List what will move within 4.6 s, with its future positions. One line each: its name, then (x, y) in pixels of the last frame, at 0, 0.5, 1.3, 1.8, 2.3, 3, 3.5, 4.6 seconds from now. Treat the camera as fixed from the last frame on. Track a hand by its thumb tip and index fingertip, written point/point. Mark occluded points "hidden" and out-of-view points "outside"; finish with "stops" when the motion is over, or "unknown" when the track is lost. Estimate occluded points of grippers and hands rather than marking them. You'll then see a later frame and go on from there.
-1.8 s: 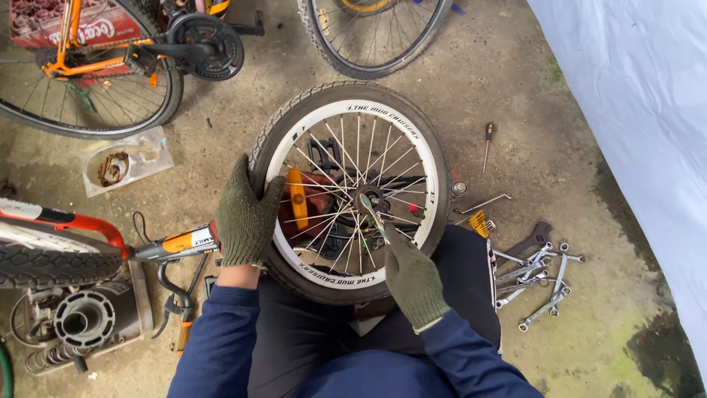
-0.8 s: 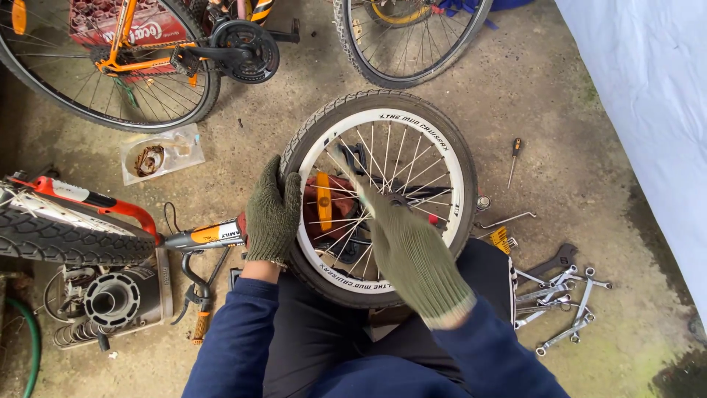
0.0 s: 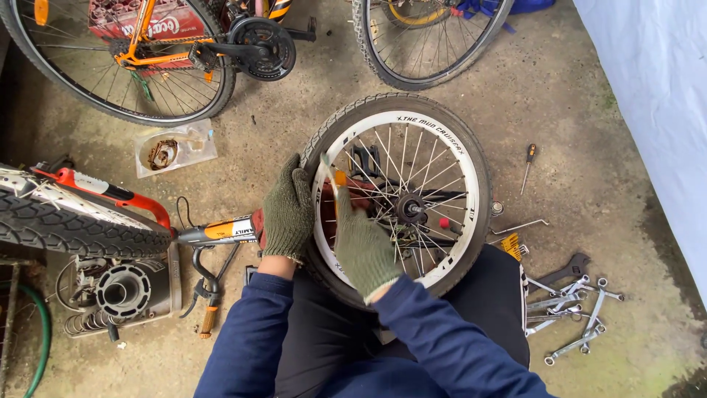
white and green toothbrush: (330, 177) (326, 192) (333, 268) (342, 280) (353, 292) (390, 308) (409, 307) (466, 276)
left hand: (298, 169)/(297, 154) (297, 167)/(298, 152) (310, 172)/(298, 156) (316, 172)/(297, 151) (329, 181)/(299, 144) (321, 174)/(298, 146) (325, 167)/(292, 147) (325, 170)/(297, 142)
right hand: (343, 228)/(341, 185) (332, 239)/(347, 205) (364, 316)/(352, 271) (377, 331)/(361, 281) (378, 336)/(372, 292) (416, 335)/(408, 308) (435, 321)/(430, 314) (476, 318)/(470, 298)

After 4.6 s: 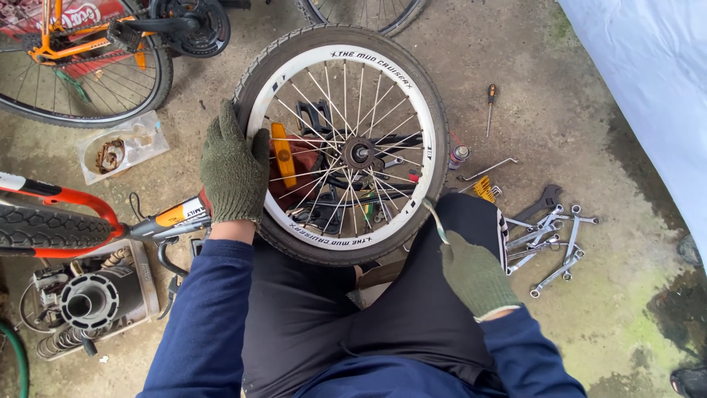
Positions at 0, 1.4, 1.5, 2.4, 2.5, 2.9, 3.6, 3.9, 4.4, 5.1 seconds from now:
white and green toothbrush: (437, 223) (431, 159) (426, 134) (410, 107) (407, 104) (383, 81) (309, 83) (297, 95) (291, 104) (326, 65)
left hand: (265, 129)/(226, 101) (264, 128)/(228, 103) (267, 134)/(229, 105) (269, 139)/(253, 104) (267, 140)/(251, 106) (270, 142)/(257, 109) (258, 148)/(257, 108) (258, 148)/(257, 106) (259, 143)/(254, 108) (254, 144)/(243, 116)
right hand: (451, 263)/(444, 245) (421, 186)/(426, 191) (414, 163)/(420, 169) (399, 135)/(406, 119) (390, 122)/(397, 120) (358, 107)/(370, 110) (301, 137)/(323, 99) (300, 147)/(311, 107) (285, 151)/(294, 152) (322, 123)/(334, 84)

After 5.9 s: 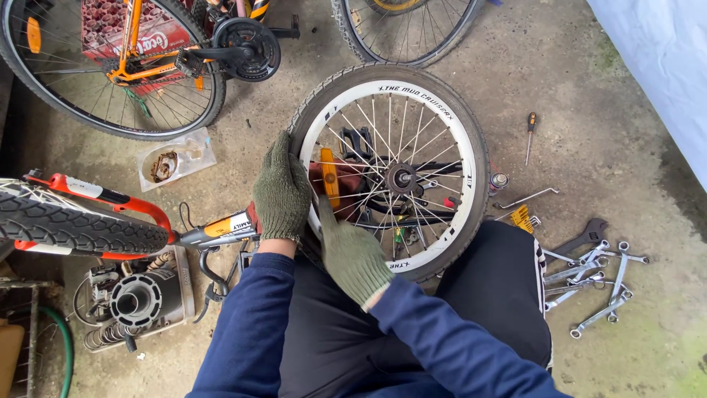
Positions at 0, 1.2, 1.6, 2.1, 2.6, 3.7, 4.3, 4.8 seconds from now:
white and green toothbrush: (312, 190) (407, 220) (400, 186) (422, 187) (406, 208) (409, 206) (415, 208) (413, 200)
left hand: (291, 159)/(284, 133) (306, 153)/(277, 129) stops
right hand: (325, 240)/(325, 200) (406, 253)/(424, 235) (410, 223)/(415, 201) (425, 230)/(425, 205) (395, 248)/(404, 230) (405, 251)/(405, 225) (420, 250)/(429, 222) (408, 233)/(421, 211)

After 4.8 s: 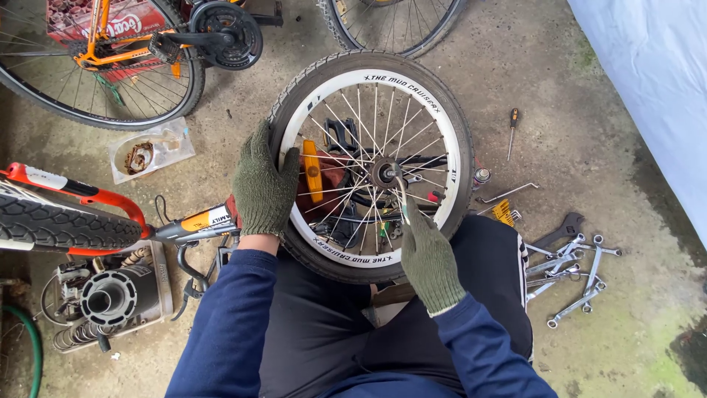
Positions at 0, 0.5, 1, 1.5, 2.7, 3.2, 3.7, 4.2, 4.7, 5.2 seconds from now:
white and green toothbrush: (402, 193) (401, 192) (399, 190) (398, 188) (402, 194) (395, 171) (397, 172) (402, 180) (404, 194) (406, 195)
right hand: (397, 226)/(410, 204) (389, 225)/(405, 212) (399, 237)/(407, 196) (396, 236)/(405, 195) (406, 239)/(411, 199) (398, 210)/(403, 170) (402, 211)/(407, 173) (405, 224)/(415, 180) (399, 231)/(409, 220) (404, 238)/(413, 201)

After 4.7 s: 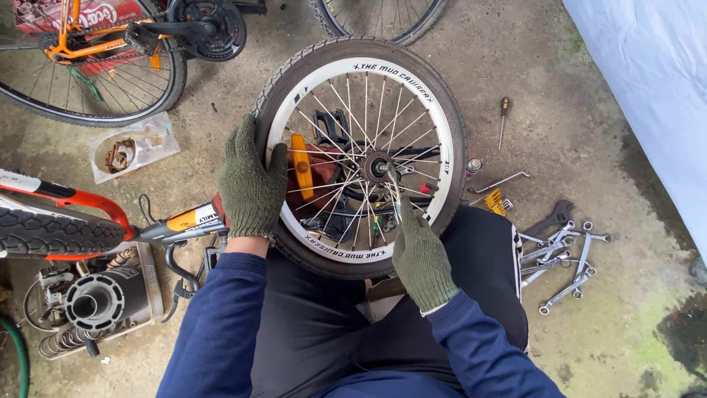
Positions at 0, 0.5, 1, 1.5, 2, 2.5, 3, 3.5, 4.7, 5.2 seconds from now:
white and green toothbrush: (397, 191) (398, 192) (392, 174) (392, 174) (395, 175) (398, 194) (395, 206) (397, 196) (398, 200) (392, 186)
right hand: (392, 229)/(402, 217) (397, 236)/(406, 198) (382, 210)/(396, 187) (385, 210)/(394, 186) (397, 218)/(403, 180) (384, 241)/(398, 220) (396, 252)/(401, 210) (394, 242)/(399, 207) (394, 242)/(402, 205) (389, 231)/(398, 194)

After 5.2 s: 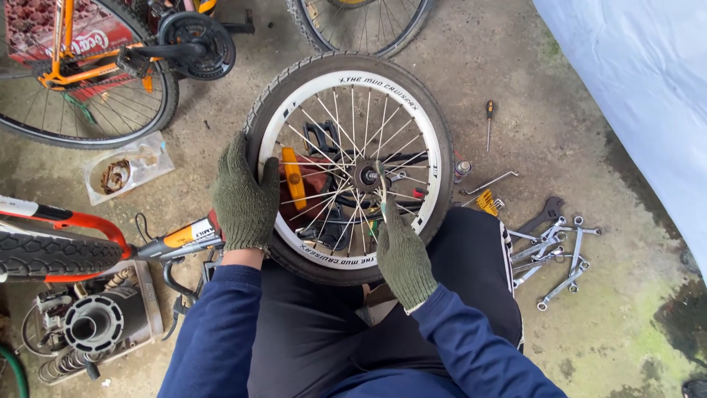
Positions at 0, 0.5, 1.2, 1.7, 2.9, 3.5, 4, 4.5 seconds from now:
white and green toothbrush: (383, 188) (383, 180) (383, 174) (379, 170) (378, 172) (377, 173) (380, 175) (384, 187)
right hand: (383, 232)/(390, 195) (380, 221)/(387, 184) (366, 209)/(384, 195) (375, 205)/(386, 187) (365, 216)/(386, 194) (373, 207)/(370, 201) (371, 211)/(385, 194) (384, 225)/(392, 191)

